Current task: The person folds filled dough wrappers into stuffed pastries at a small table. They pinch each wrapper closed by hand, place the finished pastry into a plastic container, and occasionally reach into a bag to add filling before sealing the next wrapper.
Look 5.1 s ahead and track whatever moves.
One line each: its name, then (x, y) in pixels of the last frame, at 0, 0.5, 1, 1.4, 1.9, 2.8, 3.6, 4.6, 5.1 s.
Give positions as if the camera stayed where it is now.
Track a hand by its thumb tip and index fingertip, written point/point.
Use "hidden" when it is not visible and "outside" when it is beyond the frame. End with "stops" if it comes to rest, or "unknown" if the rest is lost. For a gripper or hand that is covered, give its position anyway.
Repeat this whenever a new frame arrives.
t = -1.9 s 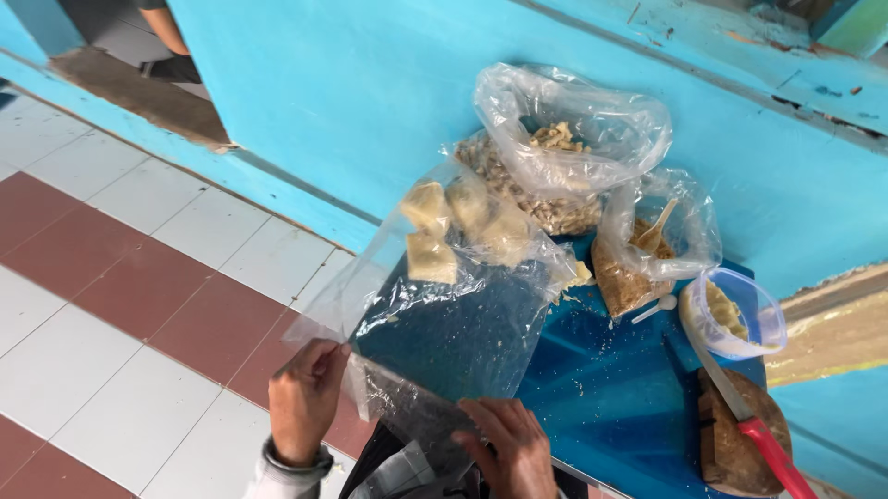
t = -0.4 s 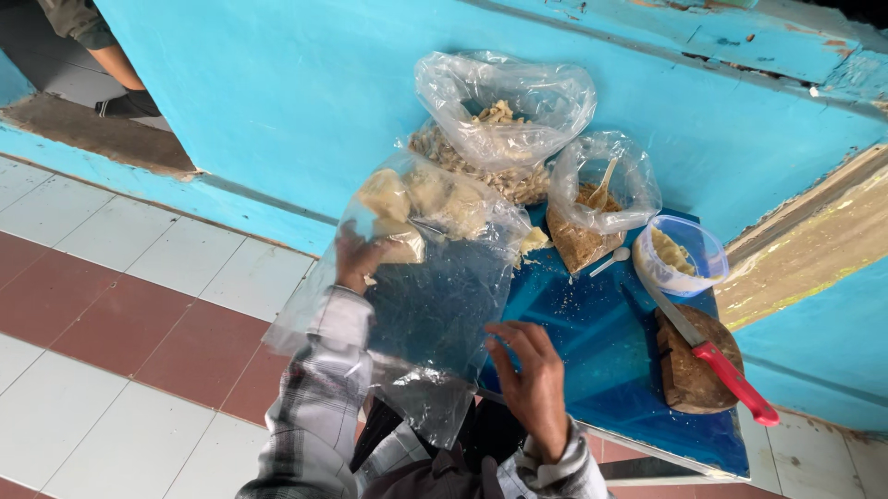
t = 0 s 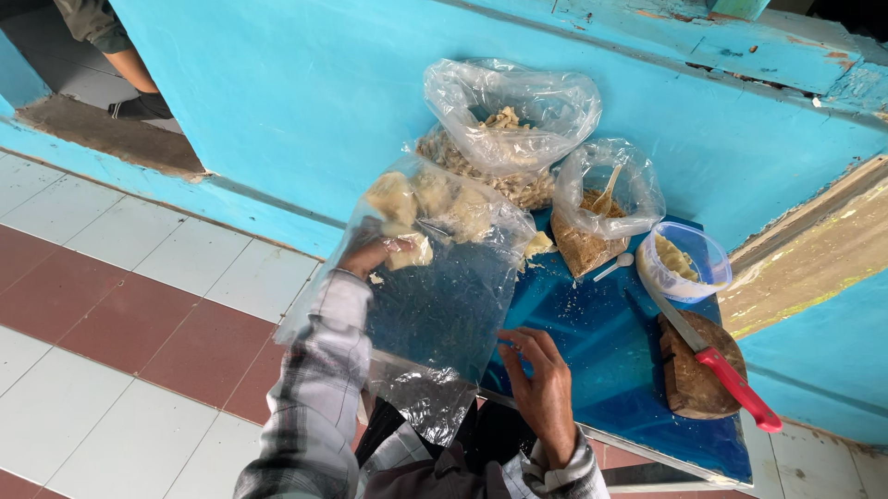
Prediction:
large clear plastic bag of wrappers: (416, 291) (413, 299) (405, 297) (413, 295) (413, 297) (409, 294) (390, 288) stops
thick stack of dough wrappers: (408, 251) (402, 269) (422, 319) (410, 256) (403, 253) (390, 310) (468, 266) (471, 283) (472, 286)
left hand: (423, 241)/(417, 227) (411, 280)/(398, 238) (404, 330)/(425, 308) (418, 249)/(419, 229) (421, 233)/(422, 226) (392, 320)/(373, 284) (474, 264)/(452, 251) (467, 289)/(452, 268) (466, 291)/(454, 272)
right hand: (502, 347)/(501, 333) (515, 359)/(513, 344) (522, 369)/(520, 358) (524, 369)/(521, 356) (533, 374)/(531, 363) (504, 356)/(512, 319) (534, 327)/(532, 310) (487, 280)/(490, 268) (487, 283)/(495, 269)

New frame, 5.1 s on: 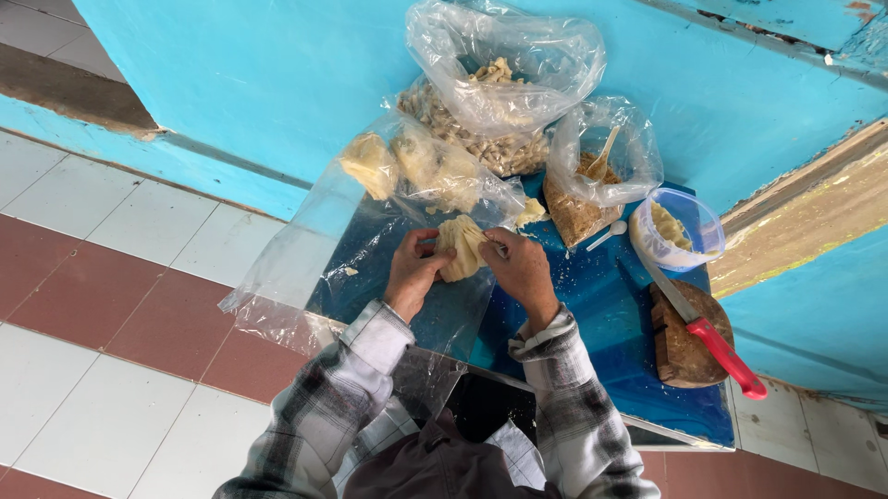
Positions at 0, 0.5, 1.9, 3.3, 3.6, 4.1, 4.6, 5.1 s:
thin stack of dough wrappers: hidden hidden (535, 306) (547, 314) (550, 330) (534, 336) (522, 333) (523, 353)
left hand: (454, 252)/(440, 233) (462, 252)/(428, 223) (524, 296)/(532, 269) (534, 325)/(543, 279) (538, 343)/(522, 294) (521, 332)/(531, 326) (500, 320)/(527, 332) (520, 352)/(532, 341)
right hand: (477, 244)/(484, 229) (481, 244)/(485, 235) (552, 339)/(541, 310) (554, 320)/(569, 284) (562, 331)/(576, 298) (555, 324)/(561, 301) (528, 354)/(534, 335) (548, 354)/(541, 346)

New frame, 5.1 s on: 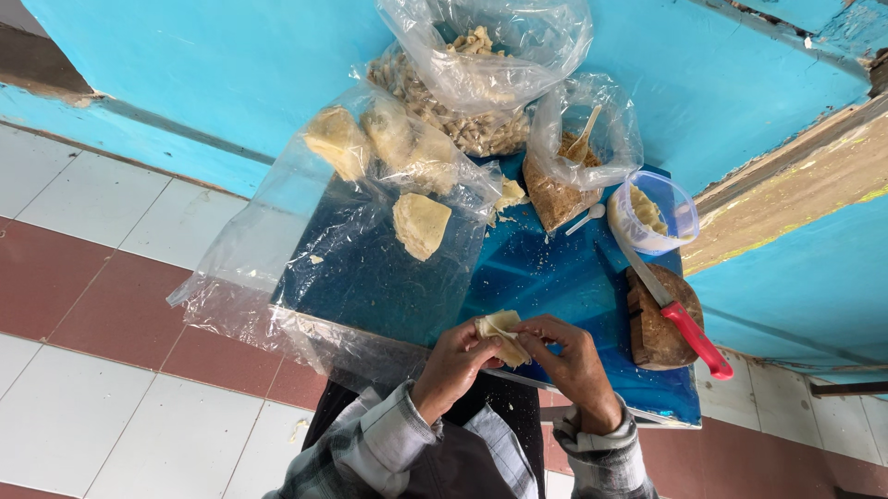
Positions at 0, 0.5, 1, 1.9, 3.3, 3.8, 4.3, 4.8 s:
thin stack of dough wrappers: (501, 338) (492, 332) (500, 328) (502, 329) (474, 320) (468, 319) (491, 313) (490, 329)
single dough wrapper: hidden (543, 267) (519, 259) stops
single dough wrapper: hidden hidden hidden (513, 323) (542, 298) (512, 286) stops
left hand: (498, 337)/(510, 325) (483, 333)/(491, 319) (479, 320)/(496, 312) (511, 336)/(510, 312) (468, 319)/(473, 304) (460, 319)/(467, 304) (474, 308)/(489, 298) (484, 332)/(493, 309)
right hand: (526, 339)/(519, 330) (560, 259)/(551, 255) (524, 300)/(527, 283) (528, 342)/(526, 333) (555, 301)/(552, 292) (530, 315)/(521, 291) (510, 332)/(521, 310) (521, 333)/(519, 330)

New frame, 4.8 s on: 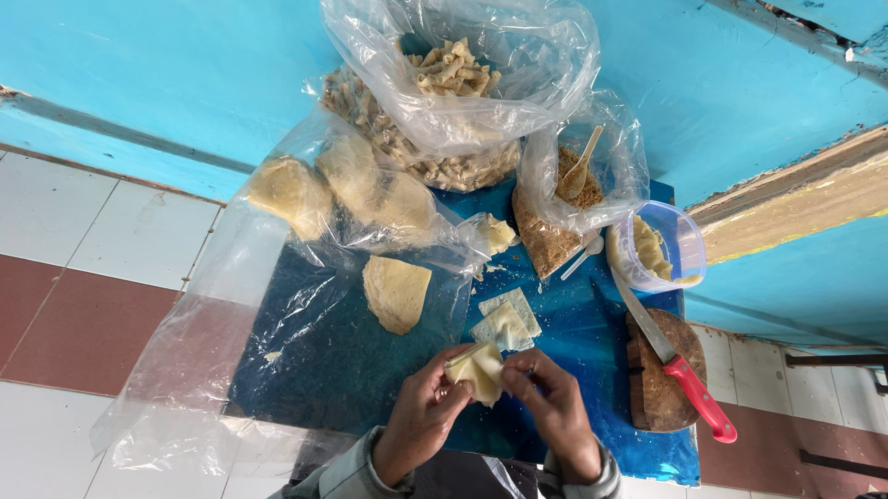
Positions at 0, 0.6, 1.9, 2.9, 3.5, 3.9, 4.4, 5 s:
thin stack of dough wrappers: (475, 373) (443, 354) (478, 384) (442, 361) (446, 363) (464, 369) (467, 370) (468, 377)
single dough wrapper: (491, 366) (502, 340) stops
left hand: (469, 382)/(478, 350) (432, 364)/(440, 333) (475, 387)/(481, 354) (435, 369)/(441, 335) (438, 368)/(445, 337) (452, 374)/(464, 342) (454, 390)/(464, 348) (475, 385)/(472, 348)
right hand: (509, 375)/(507, 369) (516, 374)/(508, 358) (524, 372)/(514, 369) (511, 388)/(514, 371) (508, 345)/(510, 335) (481, 397)/(491, 374) (478, 391)/(483, 376) (493, 388)/(493, 378)

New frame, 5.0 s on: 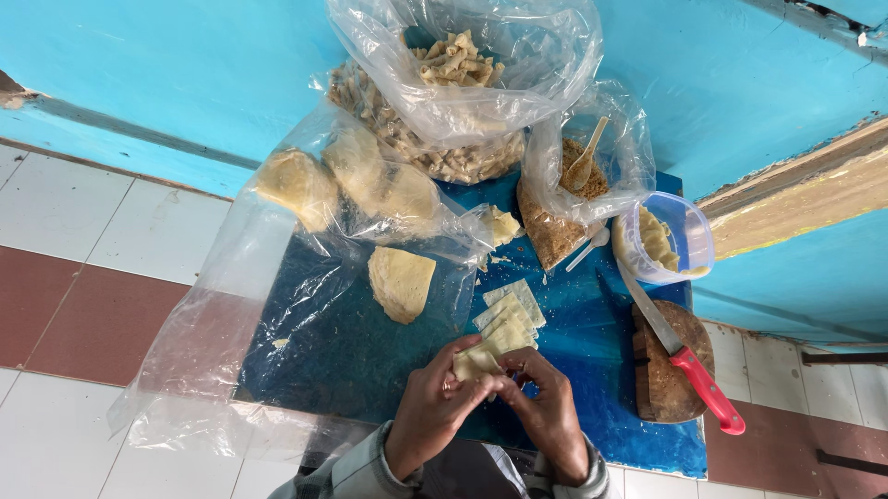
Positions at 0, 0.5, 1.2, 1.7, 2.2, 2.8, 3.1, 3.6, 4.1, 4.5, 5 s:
thin stack of dough wrappers: (475, 367) (440, 347) (445, 354) (485, 369) (473, 377) (441, 359) (440, 360) (445, 368) (434, 364) (429, 360) (419, 305)
left hand: (482, 375)/(478, 339) (427, 350)/(434, 319) (432, 349)/(441, 323) (469, 369)/(480, 341) (472, 378)/(475, 339) (433, 358)/(435, 320) (431, 360)/(433, 322) (434, 367)/(439, 330) (423, 366)/(431, 329) (420, 365)/(425, 323) (414, 311)/(413, 271)
right hand: (500, 379)/(500, 369) (543, 359)/(542, 350) (509, 395)/(503, 368) (478, 401)/(495, 376) (515, 364)/(507, 359) (515, 393)/(509, 383) (506, 408)/(505, 389) (514, 365)/(513, 353) (516, 358)/(513, 351) (509, 354)/(512, 341) (436, 318)/(442, 278)

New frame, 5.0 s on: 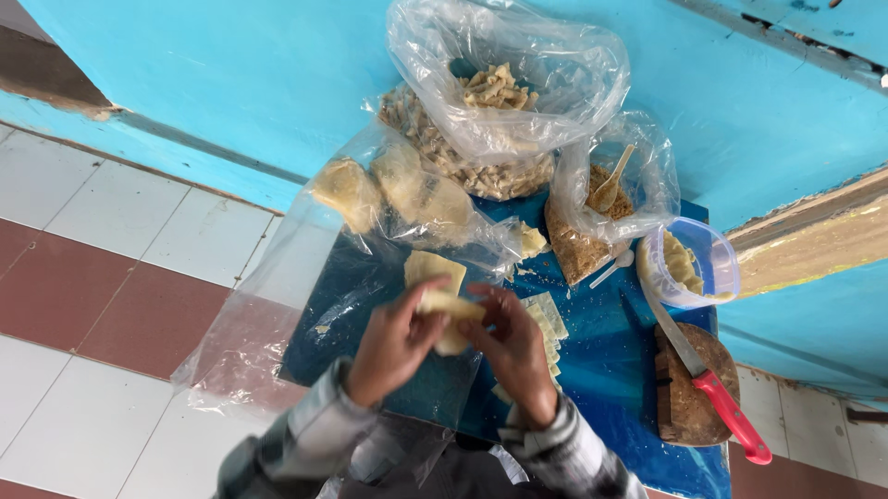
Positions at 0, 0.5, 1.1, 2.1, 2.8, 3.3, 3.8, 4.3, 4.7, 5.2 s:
thin stack of dough wrappers: (450, 313) (447, 274) hidden hidden hidden hidden hidden hidden hidden hidden
left hand: (445, 319)/(446, 281) (455, 287)/(454, 254) (499, 316)/(503, 310) (496, 327)/(500, 317) (494, 333)/(495, 323) (503, 339)/(505, 333) (507, 334)/(517, 324) (508, 340)/(525, 329) (517, 345)/(528, 329) (517, 345)/(528, 327)
right hand: (464, 327)/(472, 290) (615, 251)/(617, 230) (543, 303)/(542, 301) (534, 323)/(541, 316) (540, 321)/(545, 307) (571, 336)/(563, 326) (659, 303)/(671, 299) (682, 310)/(673, 283) (569, 333)/(542, 297) (582, 336)/(538, 308)

